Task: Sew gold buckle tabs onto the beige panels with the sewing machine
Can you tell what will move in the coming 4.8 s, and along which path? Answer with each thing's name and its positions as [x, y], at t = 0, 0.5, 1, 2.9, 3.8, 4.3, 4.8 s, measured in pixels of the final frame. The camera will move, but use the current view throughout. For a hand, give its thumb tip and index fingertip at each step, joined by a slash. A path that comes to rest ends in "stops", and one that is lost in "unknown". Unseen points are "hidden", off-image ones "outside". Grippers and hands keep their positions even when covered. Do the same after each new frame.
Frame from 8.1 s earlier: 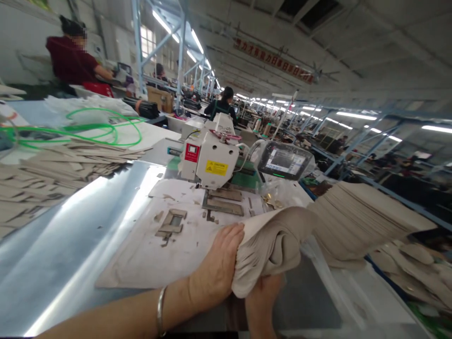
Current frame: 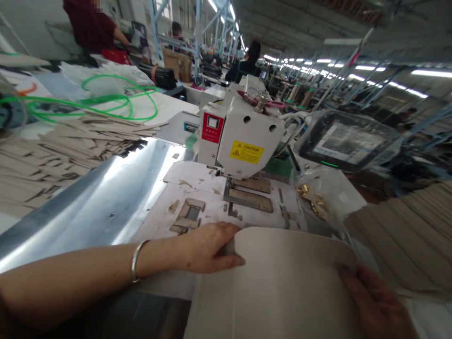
stack of beige panels: [222, 301] [252, 290] stops
beige rounded panel: [293, 282] [313, 250] [312, 235] [261, 211] [257, 210] stops
left hand: [244, 265]/[248, 239] [246, 259]/[253, 241] [246, 239]/[254, 239] [239, 239]/[239, 223] [241, 234]/[243, 224] [241, 238]/[242, 226] [243, 238]/[243, 225]
right hand: [339, 267]/[330, 270] [320, 227]/[319, 236] [313, 207]/[313, 212] [275, 188]/[273, 184] [283, 239]/[277, 226] [289, 232]/[280, 224] [286, 233]/[279, 227]

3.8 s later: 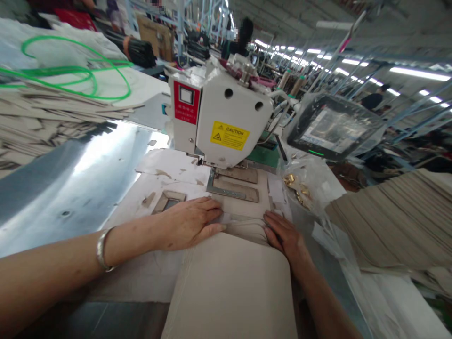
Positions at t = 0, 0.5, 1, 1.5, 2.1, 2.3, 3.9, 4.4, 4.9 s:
narrow beige tab strip: hidden hidden hidden hidden hidden hidden hidden [63, 119] [162, 178]
left hand: [223, 227]/[226, 217] [223, 232]/[225, 218] [225, 231]/[227, 218] [224, 231]/[225, 218] [225, 230]/[225, 220] [225, 230]/[225, 220] outside [67, 127]/[63, 119] [160, 181]/[162, 182]
right hand: [268, 229]/[263, 217] [273, 222]/[265, 215] [271, 223]/[265, 217] [270, 214]/[263, 211] [265, 211]/[262, 205] [264, 209]/[261, 204] unknown

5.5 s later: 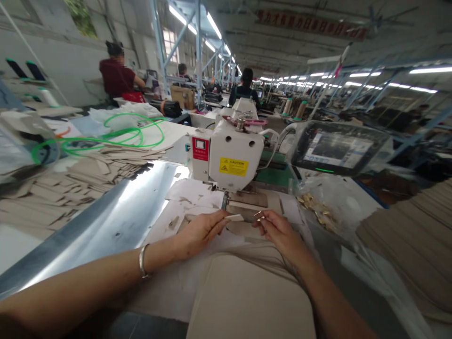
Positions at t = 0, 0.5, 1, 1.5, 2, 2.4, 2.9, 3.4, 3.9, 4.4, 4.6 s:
narrow beige tab strip: [232, 218] [245, 217] [256, 215] [253, 207] stops
gold buckle: [259, 218] [258, 216] [268, 217] [266, 206] [268, 207] [268, 210] stops
left hand: [228, 221]/[227, 227] [253, 220]/[251, 216] [253, 234]/[252, 210] [254, 228]/[249, 204] [256, 229]/[249, 205] [256, 229]/[250, 205] [256, 229]/[250, 205] [256, 228]/[250, 205] [255, 229]/[250, 204] [255, 229]/[249, 205] [256, 229]/[253, 207]
right hand: [261, 219]/[256, 219] [262, 224]/[252, 214] [262, 212]/[266, 218] [259, 203]/[265, 208] [260, 204]/[268, 206] [261, 207]/[269, 211] [266, 205]/[271, 206] [267, 205]/[273, 204] [270, 208]/[273, 204] [268, 209]/[272, 209] [266, 211]/[272, 211]

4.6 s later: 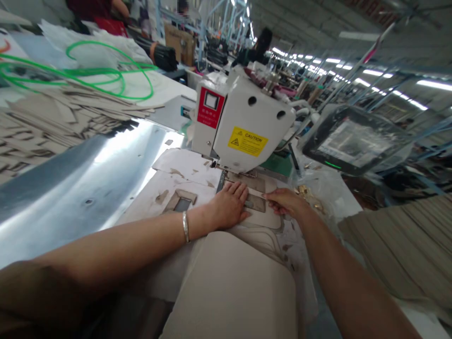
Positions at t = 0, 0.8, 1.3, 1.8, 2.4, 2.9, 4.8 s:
beige rounded panel: [257, 211] [257, 211] [257, 211] [233, 204] [215, 192] [236, 199] hidden
narrow beige tab strip: [254, 192] [249, 191] [250, 192] [233, 185] [216, 175] [236, 181] hidden
gold buckle: [267, 198] [268, 199] [268, 198] [252, 191] [234, 181] hidden hidden
left hand: [251, 213]/[250, 191] [240, 211]/[234, 196] [240, 210]/[235, 195] [223, 202]/[214, 189] [208, 189]/[199, 179] [218, 199]/[218, 190] [250, 245]/[252, 249]
right hand: [262, 197]/[269, 198] [264, 196]/[268, 198] [265, 197]/[270, 199] [248, 191]/[253, 194] [234, 182]/[235, 184] unknown

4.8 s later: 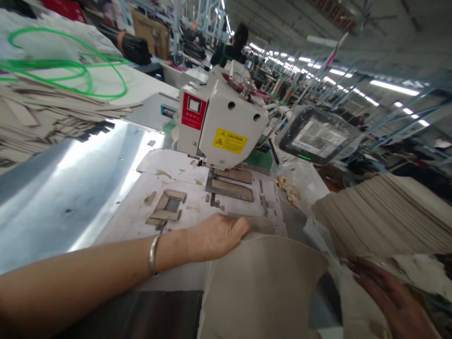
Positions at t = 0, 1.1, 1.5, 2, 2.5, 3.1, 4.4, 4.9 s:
beige rounded panel: [267, 281] [239, 200] stops
left hand: [239, 233]/[241, 236] [227, 242]/[224, 219] [224, 231]/[219, 216] [219, 219]/[222, 212] [218, 218]/[221, 218] [216, 219]/[223, 217] [105, 161]/[114, 159] unknown

